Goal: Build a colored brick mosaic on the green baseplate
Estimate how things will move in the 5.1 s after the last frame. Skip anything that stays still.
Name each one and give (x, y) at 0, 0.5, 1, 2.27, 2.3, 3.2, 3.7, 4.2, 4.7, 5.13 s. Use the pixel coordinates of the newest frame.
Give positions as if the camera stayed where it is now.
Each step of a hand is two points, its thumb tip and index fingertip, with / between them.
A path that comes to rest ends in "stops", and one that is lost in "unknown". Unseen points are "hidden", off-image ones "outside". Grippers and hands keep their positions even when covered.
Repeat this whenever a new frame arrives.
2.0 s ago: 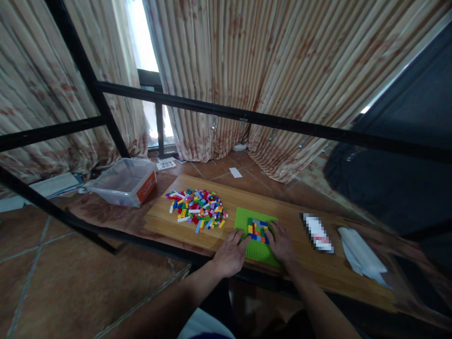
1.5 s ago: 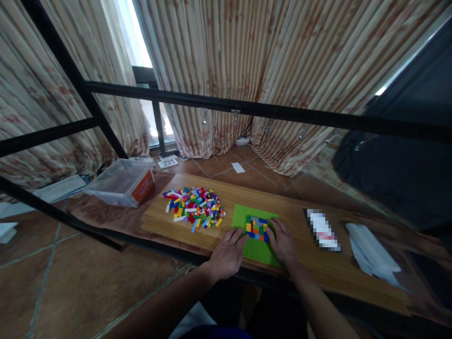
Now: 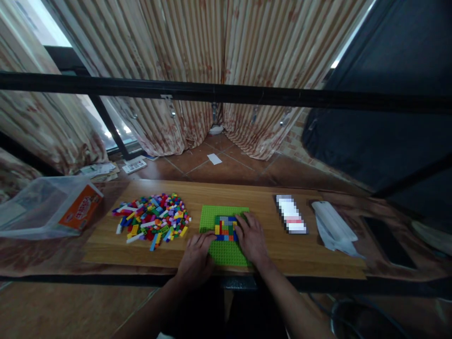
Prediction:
left hand: (209, 257)/(219, 240) (210, 262)/(218, 238) (209, 273)/(217, 245) (225, 243)/(222, 228) (225, 243)/(222, 228) (240, 255)/(234, 234) (228, 264)/(224, 240) (143, 268)/(136, 249) (116, 241)/(115, 224) (122, 208)/(124, 203)
right hand: (237, 228)/(235, 216) (237, 229)/(236, 218) (238, 240)/(237, 227) (237, 238)/(237, 227) (237, 238)/(237, 226) (241, 238)/(238, 227) (237, 241)/(239, 225) (224, 243)/(224, 226) stops

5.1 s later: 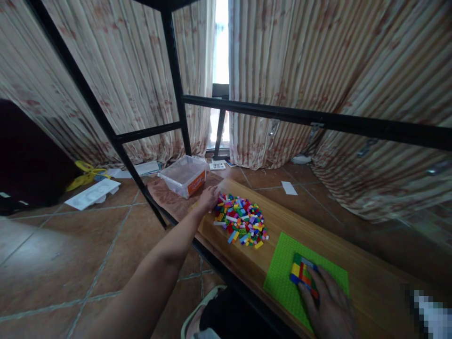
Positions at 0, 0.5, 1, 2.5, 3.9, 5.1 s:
small red brick: hidden hidden hidden hidden (258, 252) (273, 307)
pink and purple brick cluster: hidden hidden hidden (228, 202) (258, 259) (277, 315)
left hand: (219, 192)/(219, 190) (227, 196)/(230, 198) (221, 193)/(225, 191) (228, 203)/(230, 202) (253, 253)/(257, 251) (281, 319)/(277, 315)
right hand: (303, 288)/(309, 266) (302, 288)/(309, 268) (302, 286)/(309, 268) (302, 286)/(309, 268) (307, 283)/(311, 267) (285, 312)/(279, 327)

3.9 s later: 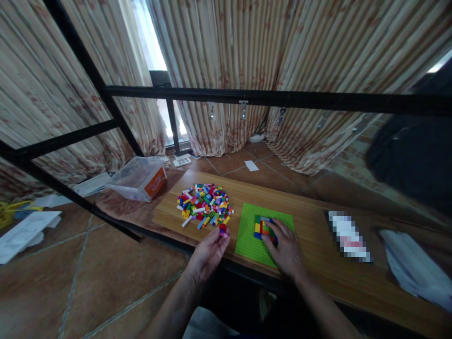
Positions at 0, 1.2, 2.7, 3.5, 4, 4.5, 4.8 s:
small red brick: (222, 228) (239, 265) (239, 264) (236, 262) (211, 231) (212, 222) (212, 223)
pink and purple brick cluster: (224, 234) (242, 270) (248, 268) (236, 227) (232, 211) hidden hidden
left hand: (219, 230)/(221, 228) (245, 270)/(244, 270) (244, 270)/(241, 266) (240, 268)/(240, 266) (214, 235)/(214, 234) (214, 228)/(216, 224) (215, 227)/(217, 225)
right hand: (265, 236)/(267, 223) (247, 265)/(246, 278) (253, 256)/(243, 267) (239, 260)/(236, 268) (234, 207)/(233, 207) (227, 208)/(227, 203) (225, 205)/(225, 205)

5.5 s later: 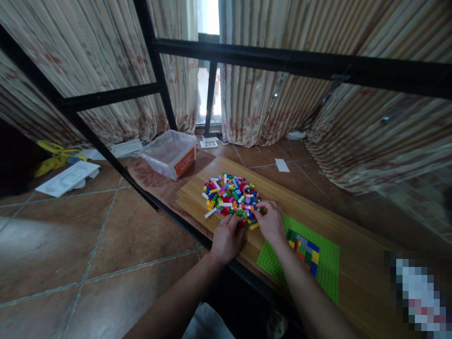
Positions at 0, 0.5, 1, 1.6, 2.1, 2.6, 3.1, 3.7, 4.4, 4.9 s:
blue and yellow brick cluster: (256, 209) (263, 216) (254, 231) (259, 236) (266, 242) (259, 238) (272, 213) hidden hidden hidden
left hand: (243, 229)/(244, 226) (243, 227)/(243, 217) (254, 237)/(258, 235) (264, 241)/(270, 240) (261, 236)/(265, 237) (262, 241)/(266, 237) (244, 210)/(246, 212) (241, 206)/(246, 207) (220, 193)/(222, 190) (245, 223)/(247, 218)
right hand: (256, 209)/(256, 208) (261, 218)/(263, 209) (260, 238)/(258, 230) (268, 233)/(257, 235) (273, 234)/(266, 229) (268, 237)/(263, 231) (278, 202)/(271, 202) (267, 192)/(258, 193) (274, 223)/(268, 222) (253, 232)/(257, 216)

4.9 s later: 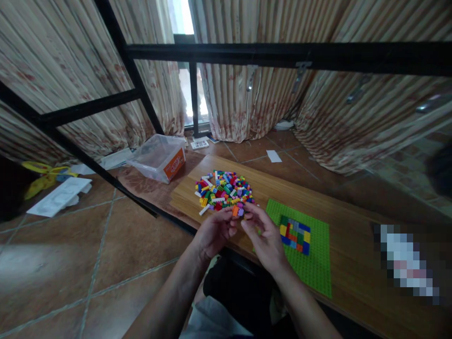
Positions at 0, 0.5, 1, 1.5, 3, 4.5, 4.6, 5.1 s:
orange brick: (235, 212) (242, 223) (249, 233) (237, 230) (228, 217) stops
purple and magenta brick cluster: (241, 212) (252, 232) (259, 229) (246, 215) hidden hidden hidden hidden
long white brick: hidden hidden hidden hidden hidden (254, 241) (256, 241) (263, 237)
left hand: (235, 215)/(237, 210) (251, 231)/(253, 231) (249, 229)/(254, 236) (239, 222)/(240, 228) (207, 186)/(204, 181) (260, 241)/(257, 244) (260, 243)/(257, 244) (256, 234)/(252, 234)
right hand: (243, 222)/(245, 206) (250, 240)/(251, 222) (266, 231)/(261, 223) (252, 210)/(249, 209) (246, 231)/(241, 226) (259, 247)/(255, 244) (259, 248)/(255, 246) (268, 243)/(262, 234)

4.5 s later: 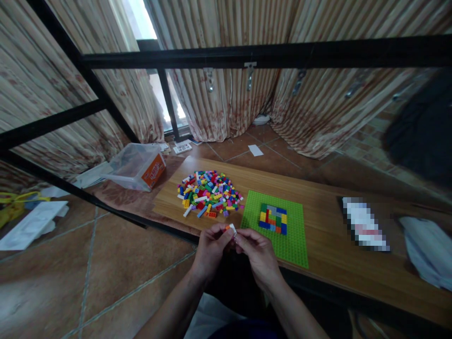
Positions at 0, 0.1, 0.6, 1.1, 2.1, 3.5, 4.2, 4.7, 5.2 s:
long white brick: (233, 231) (235, 231) (241, 225) (231, 201) (251, 213) (254, 211) (316, 243) (311, 237) (312, 238)
left hand: (237, 230)/(237, 233) (237, 232)/(236, 233) (233, 224)/(232, 225) (216, 191)/(216, 195) (234, 212)/(228, 209) (227, 227)/(234, 223) (266, 247)/(267, 231) (268, 248)/(268, 230) (296, 240)/(288, 216)
right hand: (237, 235)/(235, 233) (237, 236)/(235, 235) (244, 230)/(241, 223) (232, 202)/(230, 201) (233, 209)/(231, 211) (251, 213)/(250, 211) (321, 249)/(317, 241) (318, 242)/(312, 238) (324, 243)/(316, 242)

